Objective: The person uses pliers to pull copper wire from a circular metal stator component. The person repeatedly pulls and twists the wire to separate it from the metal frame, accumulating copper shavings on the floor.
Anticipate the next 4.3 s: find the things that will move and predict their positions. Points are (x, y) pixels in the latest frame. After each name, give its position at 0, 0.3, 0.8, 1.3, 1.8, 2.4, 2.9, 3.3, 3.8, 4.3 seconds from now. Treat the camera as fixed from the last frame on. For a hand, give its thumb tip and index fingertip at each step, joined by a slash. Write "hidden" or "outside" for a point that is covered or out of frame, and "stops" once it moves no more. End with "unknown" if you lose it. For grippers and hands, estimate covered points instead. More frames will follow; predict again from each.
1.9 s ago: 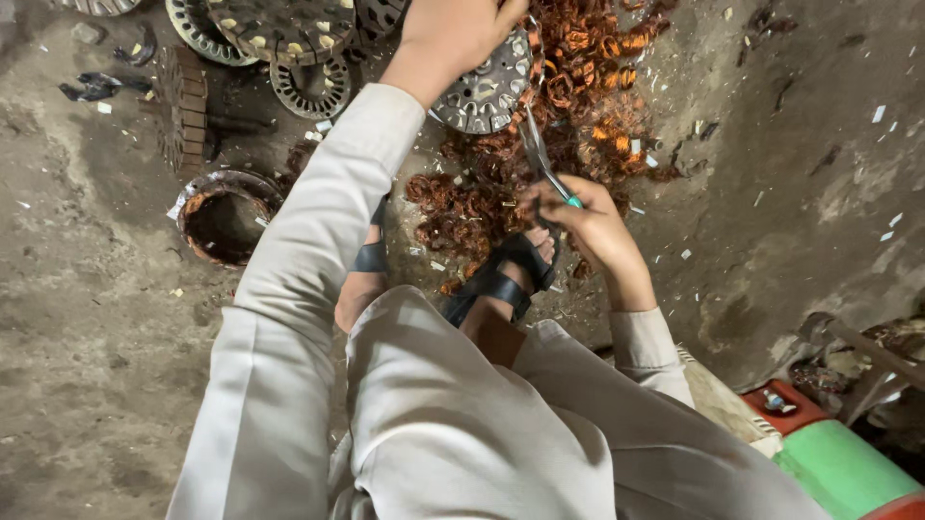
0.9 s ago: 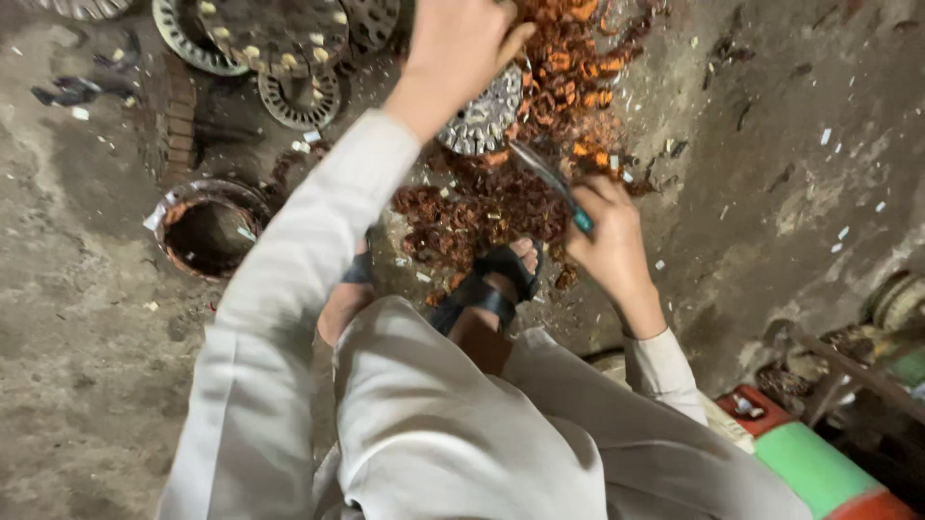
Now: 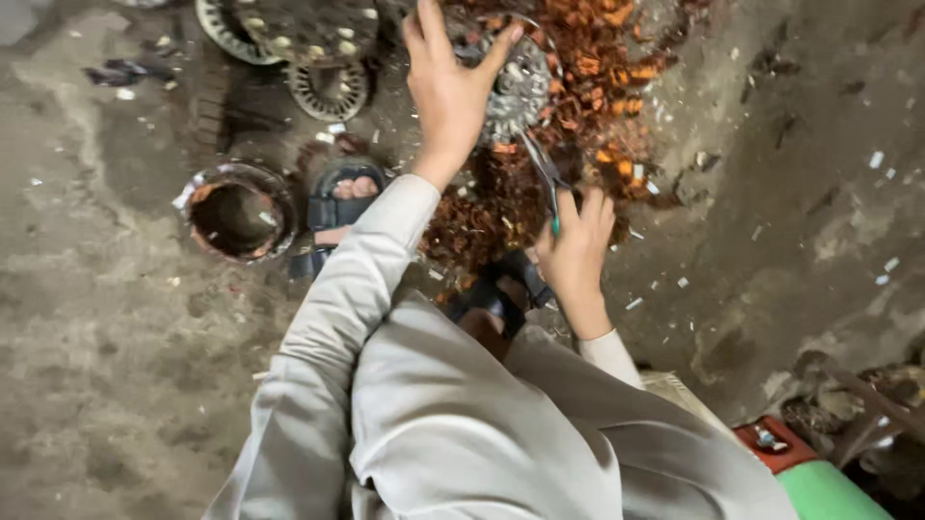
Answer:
long-nose pliers with teal grip: (548, 173) (527, 172) (524, 182) (507, 179) (500, 185) (501, 227) (495, 173) (506, 182) (513, 190) (519, 178)
round metal stator with copper windings: (503, 84) (489, 88) (493, 90) (489, 88) (492, 87) (488, 92) (484, 86) (493, 88) stops
right hand: (553, 233)/(557, 206) (540, 235)/(536, 218) (518, 231)/(518, 209) (519, 246)/(507, 217) (507, 247)/(500, 233) (506, 280)/(487, 246) (494, 223)/(494, 205) (495, 225)/(499, 210) (503, 234)/(506, 221) (526, 202)/(530, 190)

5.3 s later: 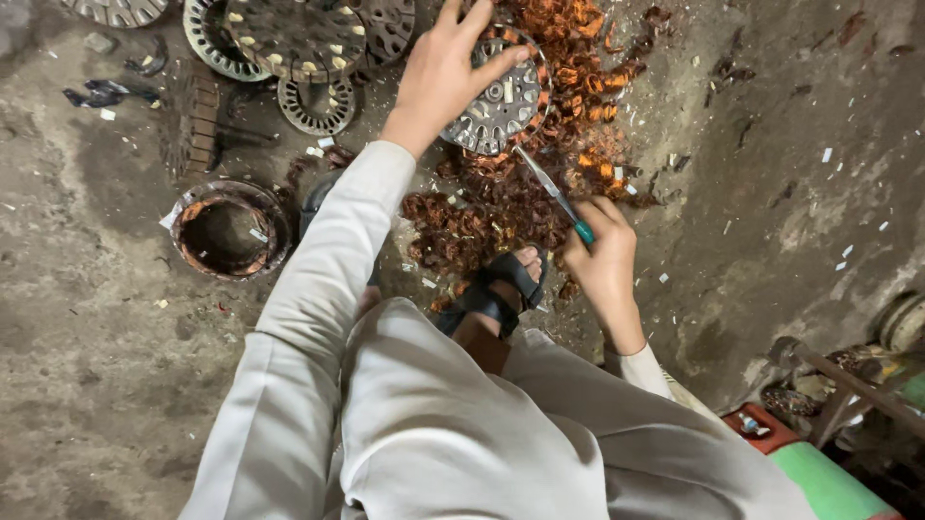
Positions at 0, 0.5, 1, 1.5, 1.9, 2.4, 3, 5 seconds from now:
long-nose pliers with teal grip: (552, 189) (551, 163) (525, 203) (562, 186) (558, 187) (542, 174) (558, 211) (503, 205)
left hand: (525, 57)/outside (527, 53)/(497, 2) (529, 70)/(506, 28) (546, 62)/(515, 17) (533, 45)/(499, 22) (528, 60)/(498, 24) (522, 66)/(490, 25) (513, 45)/(486, 16)
right hand: (579, 233)/(577, 206) (575, 215)/(562, 204) (537, 260)/(524, 232) (585, 228)/(573, 207) (582, 231)/(571, 207) (560, 211)/(548, 196) (570, 257)/(566, 222) (513, 250)/(496, 223)

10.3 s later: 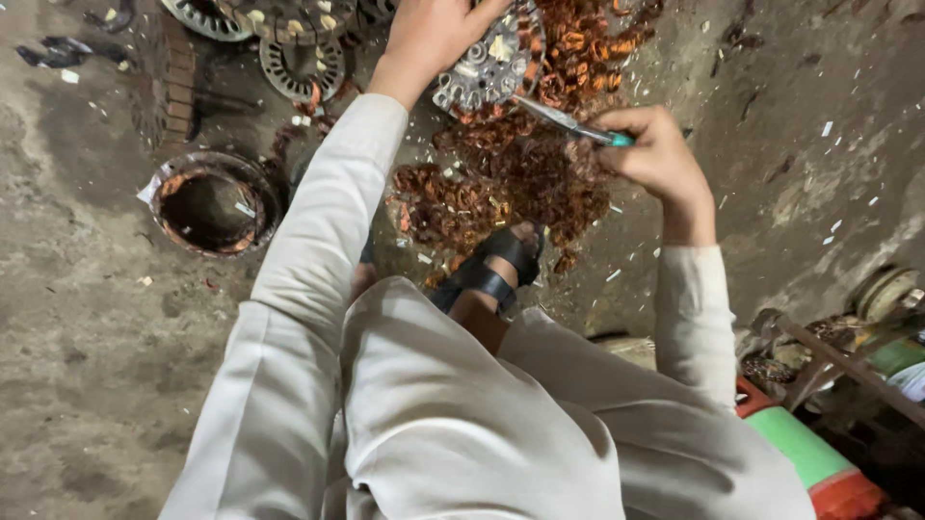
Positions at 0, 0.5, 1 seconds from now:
long-nose pliers with teal grip: (569, 123) (505, 152) (585, 126)
right hand: (596, 163)/(581, 151) (494, 210)/(482, 189) (624, 174)/(604, 157)

